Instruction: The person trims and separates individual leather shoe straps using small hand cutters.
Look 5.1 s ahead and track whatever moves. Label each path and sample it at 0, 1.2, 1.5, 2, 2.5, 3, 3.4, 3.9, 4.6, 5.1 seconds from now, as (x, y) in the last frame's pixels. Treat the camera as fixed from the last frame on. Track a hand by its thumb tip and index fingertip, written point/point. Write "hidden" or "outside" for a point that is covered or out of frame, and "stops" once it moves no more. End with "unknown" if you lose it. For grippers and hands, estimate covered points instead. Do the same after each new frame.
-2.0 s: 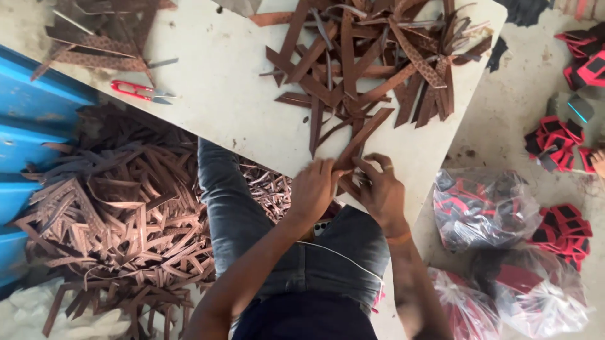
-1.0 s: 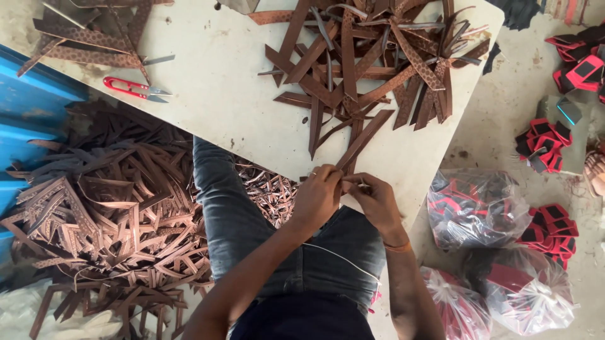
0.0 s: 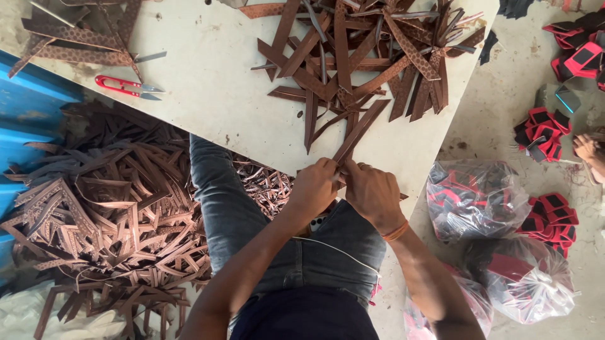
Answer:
small metal hand snips: (348, 173) (343, 170) (342, 174) (340, 170) (338, 170) (337, 170) (335, 171) (334, 169) (328, 170) (327, 167)
brown V-shaped leather strap: (348, 147) (343, 145) (342, 144) (341, 144) (341, 144) (340, 143) (341, 143) (342, 142) stops
left hand: (335, 178)/(336, 170) (323, 169)/(325, 168) (322, 169)/(323, 168) (320, 165)/(318, 168) (317, 168)/(319, 169) (315, 167)/(320, 167) (315, 166)/(319, 167) (317, 168)/(320, 169) (308, 168)/(314, 167) (307, 170)/(313, 168)
right hand: (347, 174)/(347, 167) (343, 174)/(348, 167) (341, 177)/(349, 168) (342, 175)/(344, 170) (339, 174)/(347, 169) (339, 173)/(345, 167) (336, 174)/(345, 168) (335, 173)/(347, 169) stops

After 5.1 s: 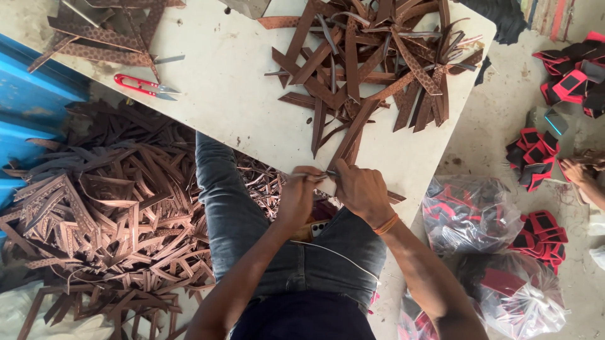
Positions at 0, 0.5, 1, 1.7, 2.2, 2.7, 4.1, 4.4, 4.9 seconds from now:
small metal hand snips: (333, 174) (361, 186) (347, 222) (382, 194) (374, 194) (377, 203) (376, 208) (378, 207) (400, 210)
brown V-shaped leather strap: (344, 147) (351, 168) (320, 221) hidden hidden hidden hidden hidden hidden
brown V-shaped leather strap: (317, 87) (317, 87) (317, 87) (317, 87) (317, 87) (317, 87) (317, 87) (321, 99) (320, 129)
left hand: (313, 176)/(318, 174) (241, 195)/(250, 198) (231, 223)/(241, 218) outside unknown
right hand: (336, 179)/(342, 172) (349, 184)/(361, 179) (336, 233)/(330, 217) (367, 193)/(366, 187) (361, 193)/(362, 188) (363, 201)/(363, 197) (360, 204)/(360, 198) (362, 204)/(362, 198) (384, 206)/(376, 199)

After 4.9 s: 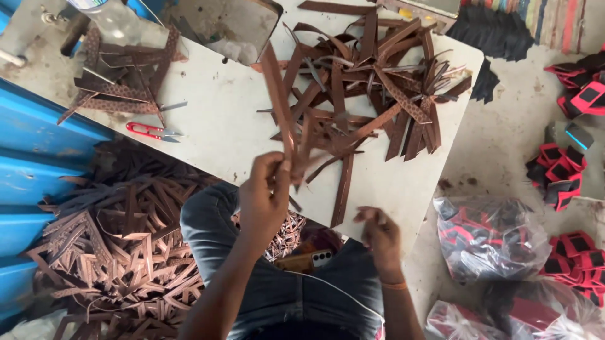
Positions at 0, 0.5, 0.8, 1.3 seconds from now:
small metal hand snips: (380, 220) (434, 235) (351, 200) (358, 185)
brown V-shaped leather strap: (290, 146) (328, 177) (330, 169) (327, 167)
left hand: (287, 166)/(284, 159) (316, 184)/(316, 176) (328, 195)/(327, 188) (327, 191)/(323, 181)
right hand: (363, 217)/(356, 211) (419, 219)/(424, 212) (347, 198)/(348, 186) (351, 184)/(358, 182)

